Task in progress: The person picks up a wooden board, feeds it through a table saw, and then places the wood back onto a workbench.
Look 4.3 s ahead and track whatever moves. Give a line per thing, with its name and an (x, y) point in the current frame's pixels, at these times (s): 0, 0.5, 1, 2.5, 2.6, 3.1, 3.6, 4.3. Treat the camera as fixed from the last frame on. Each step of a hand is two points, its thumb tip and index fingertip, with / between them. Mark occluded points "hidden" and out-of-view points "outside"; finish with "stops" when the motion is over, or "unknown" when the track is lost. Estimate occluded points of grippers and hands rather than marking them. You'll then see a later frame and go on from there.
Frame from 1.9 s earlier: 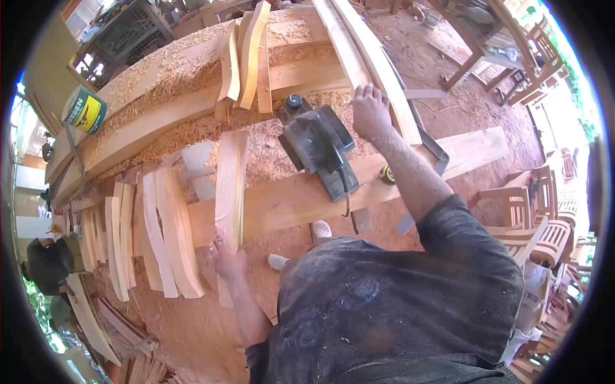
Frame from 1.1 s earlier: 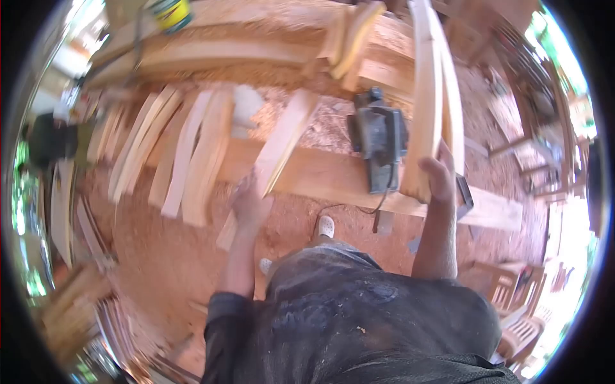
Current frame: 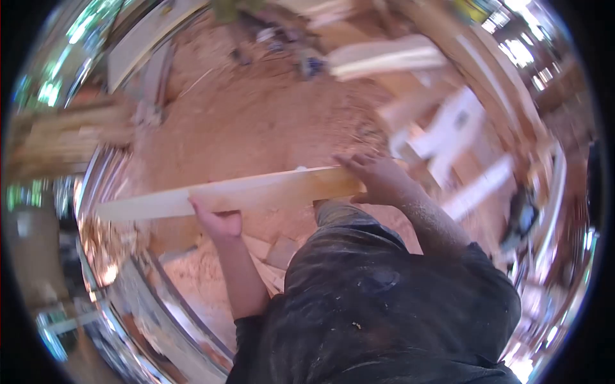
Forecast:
long pale wooden board: (245, 193) (147, 212) (119, 236) (108, 267) (110, 265) (101, 261) (101, 270) (104, 278)
left hand: (190, 199)/(206, 182) (129, 257)/(133, 231) (124, 272)/(118, 251) (105, 266)/(109, 268) (108, 267)/(112, 268) (101, 261)/(109, 269) (105, 279)/(107, 281) (106, 286)/(108, 287)
right hand: (355, 199)/(338, 158) (219, 122)/(215, 113) (133, 142)/(131, 142) (85, 210)/(86, 215) (86, 212)/(89, 217) (79, 208)/(83, 215) (83, 218)/(86, 221) (86, 228)/(89, 227)

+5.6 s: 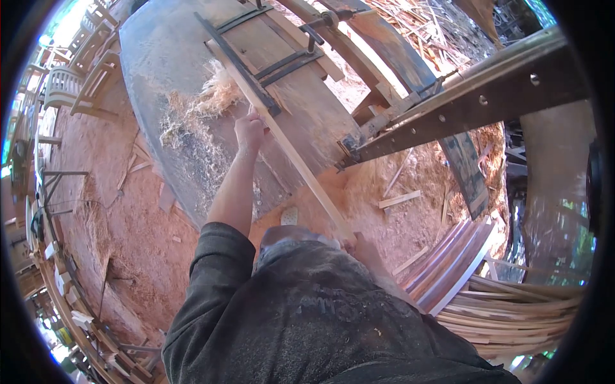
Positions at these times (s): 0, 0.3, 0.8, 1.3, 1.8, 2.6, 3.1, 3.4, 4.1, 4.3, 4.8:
long pale wooden board: (280, 135) (273, 126) (259, 109) (242, 87) (224, 64) (235, 77) (215, 53) (218, 55) (248, 97) (289, 152) (344, 233)
left hand: (261, 113)/(264, 110) (253, 105)/(250, 99) (270, 129)/(269, 126) (248, 98)/(248, 92) (257, 110)/(259, 110) (248, 97)/(246, 93) (245, 89)/(243, 89) (247, 89)/(246, 93) (310, 188)/(304, 182) (322, 224)/(321, 211) (358, 265)/(359, 259)
right hand: (345, 241)/(353, 235) (335, 225)/(344, 220) (320, 198)/(329, 202) (294, 166)/(304, 166) (269, 127)/(271, 122) (276, 142)/(287, 135) (244, 97)/(266, 81) (246, 100)/(262, 82) (318, 200)/(320, 187) (355, 255)/(358, 241) (403, 318)/(403, 313)

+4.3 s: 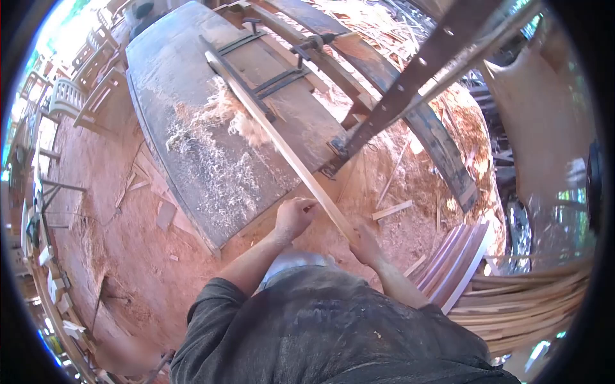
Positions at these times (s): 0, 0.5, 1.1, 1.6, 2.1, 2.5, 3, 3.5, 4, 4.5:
long pale wooden board: (284, 149) (339, 225) (280, 250) (231, 255) (329, 230) (336, 226) (327, 205) (321, 196) (310, 183) (296, 165)
left hand: (317, 210)/(315, 199) (355, 255)/(356, 249) (276, 270)/(259, 268) (175, 264)/(213, 255) (302, 209)/(324, 221) (314, 199)/(307, 188) (303, 173)/(297, 164) (299, 165)/(296, 159) (290, 154)/(290, 150) (278, 142)/(281, 139)
right hand: (351, 241)/(352, 228) (408, 311)/(408, 305) (419, 234)/(425, 219) (366, 279)/(371, 252) (395, 326)/(396, 315) (392, 317)/(395, 309) (389, 293)/(390, 288) (386, 286)/(388, 281) (379, 280)/(381, 274) (375, 264)/(371, 265)

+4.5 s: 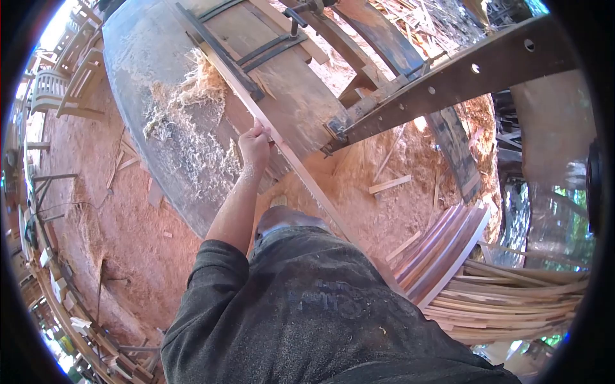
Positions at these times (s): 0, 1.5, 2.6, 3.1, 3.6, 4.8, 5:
long pale wooden board: (286, 152) (259, 116) (319, 192) (349, 236) (235, 303) (89, 306) (67, 287)
left hand: (266, 126)/(269, 122) (237, 87)/(237, 86) (332, 225)/(329, 220) (347, 238)/(342, 228) (222, 303)/(220, 300) (92, 312)/(93, 308) (83, 308)/(84, 305)
right hand: (370, 260)/(365, 258) (341, 234)/(347, 229) (374, 277)/(376, 269) (399, 302)/(401, 302) (344, 291)/(355, 286) (113, 311)/(107, 296) (84, 300)/(80, 285)

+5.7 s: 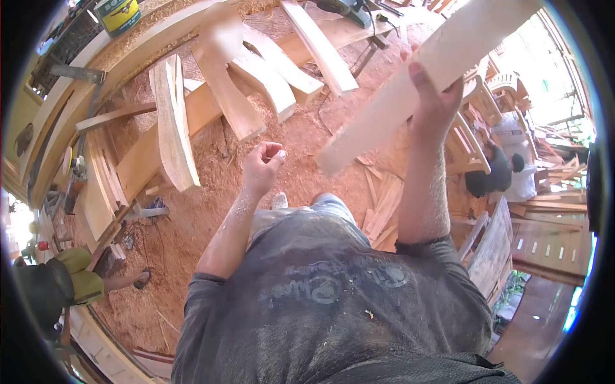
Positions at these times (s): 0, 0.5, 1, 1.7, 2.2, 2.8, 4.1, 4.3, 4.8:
long pale wooden board: (423, 72) outside outside outside outside outside outside outside outside
left hand: (282, 152)/(280, 149) (280, 100)/(254, 96) (286, 96)/(258, 83) (283, 98)/(257, 83) (280, 96)/(255, 79) (279, 98)/(261, 86) stops
right hand: (415, 65)/(433, 49) outside outside outside outside outside outside outside outside

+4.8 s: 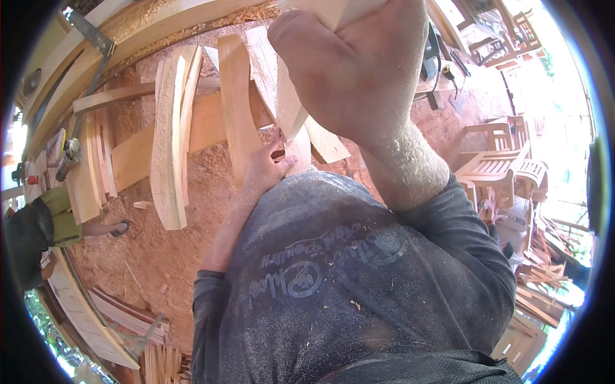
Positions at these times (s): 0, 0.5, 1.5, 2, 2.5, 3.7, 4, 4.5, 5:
long pale wooden board: (327, 13) (285, 76) (280, 83) outside outside outside outside outside outside
left hand: (294, 156)/(281, 133) (295, 157)/(281, 134) (290, 158)/(280, 134) (291, 147)/(283, 134) stops
right hand: (302, 15)/outside (293, 28)/outside (299, 28)/outside (270, 9)/outside (271, 56)/outside outside unknown

